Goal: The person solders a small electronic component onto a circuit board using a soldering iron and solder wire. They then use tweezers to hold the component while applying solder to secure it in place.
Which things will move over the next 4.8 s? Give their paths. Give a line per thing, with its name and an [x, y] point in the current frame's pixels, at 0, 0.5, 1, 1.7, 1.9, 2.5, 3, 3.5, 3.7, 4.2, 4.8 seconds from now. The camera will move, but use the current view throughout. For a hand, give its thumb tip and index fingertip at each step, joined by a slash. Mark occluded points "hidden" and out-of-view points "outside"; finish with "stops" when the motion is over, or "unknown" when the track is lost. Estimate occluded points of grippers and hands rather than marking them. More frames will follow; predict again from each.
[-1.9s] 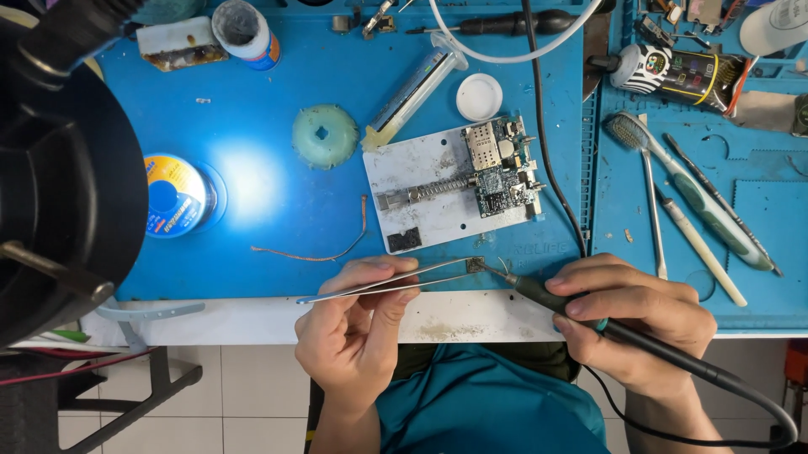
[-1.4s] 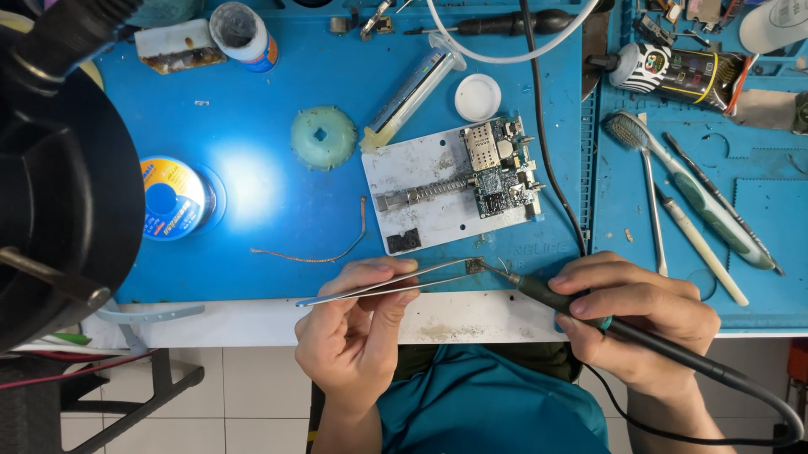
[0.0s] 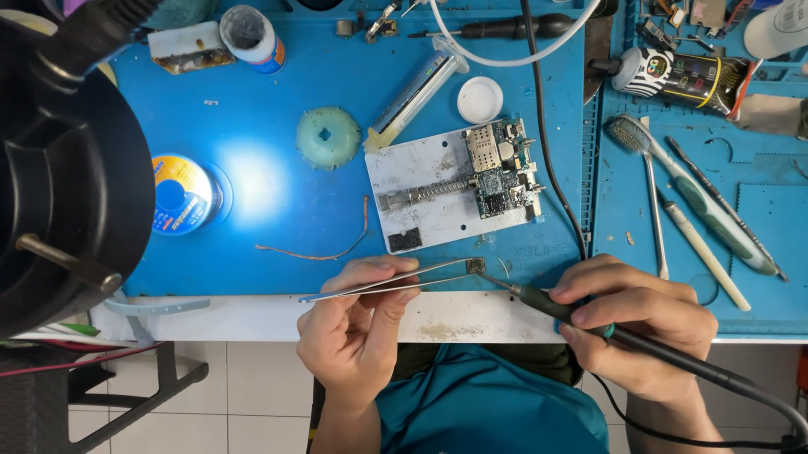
metal tweezers: [384, 284] [384, 283] [385, 285] [376, 295] [380, 301] [400, 308] [394, 302] [383, 301] [375, 301] stops
soldering iron: [614, 333] [617, 327] [614, 330] [616, 321] [612, 321] [618, 317] [615, 312] [620, 313] [617, 314] [613, 323] [616, 316]
left hand: [410, 291]/[390, 282] [412, 292]/[392, 284] [412, 291]/[392, 285] [405, 301]/[380, 287] [409, 303]/[385, 286] [426, 311]/[402, 296] [421, 306]/[396, 287] [415, 305]/[388, 289] [407, 305]/[381, 290] stops
right hand: [560, 324]/[578, 321] [564, 322]/[584, 317] [560, 322]/[580, 318] [562, 314]/[583, 308] [559, 314]/[577, 308] [567, 312]/[590, 297] [579, 298]/[594, 285] [589, 297]/[600, 289] [585, 301]/[598, 293] [580, 310]/[592, 302] [579, 303]/[596, 296]

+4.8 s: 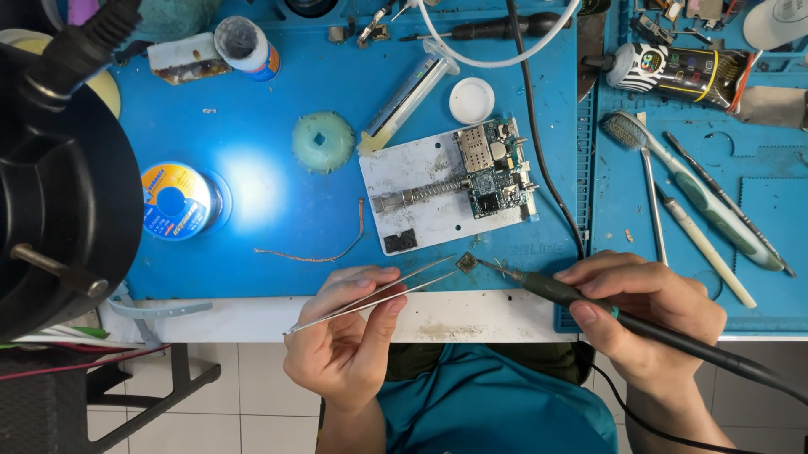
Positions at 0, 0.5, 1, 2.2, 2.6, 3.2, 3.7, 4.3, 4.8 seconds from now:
metal tweezers: [371, 298] [372, 309] [385, 308] [384, 313] [385, 313] [384, 310] stops
soldering iron: [611, 314] [616, 315] [615, 315] [615, 339] [613, 338] [614, 336] [606, 330] stops
left hand: [400, 299]/[370, 289] [402, 306]/[371, 296] [412, 305]/[383, 299] [414, 309]/[388, 301] [414, 308]/[386, 303] [413, 306]/[386, 301] stops
right hand: [574, 302]/[591, 294] [582, 302]/[598, 295] [582, 303]/[596, 295] [567, 333]/[588, 325] [567, 333]/[588, 325] [566, 331]/[591, 322] [557, 325]/[587, 322] stops

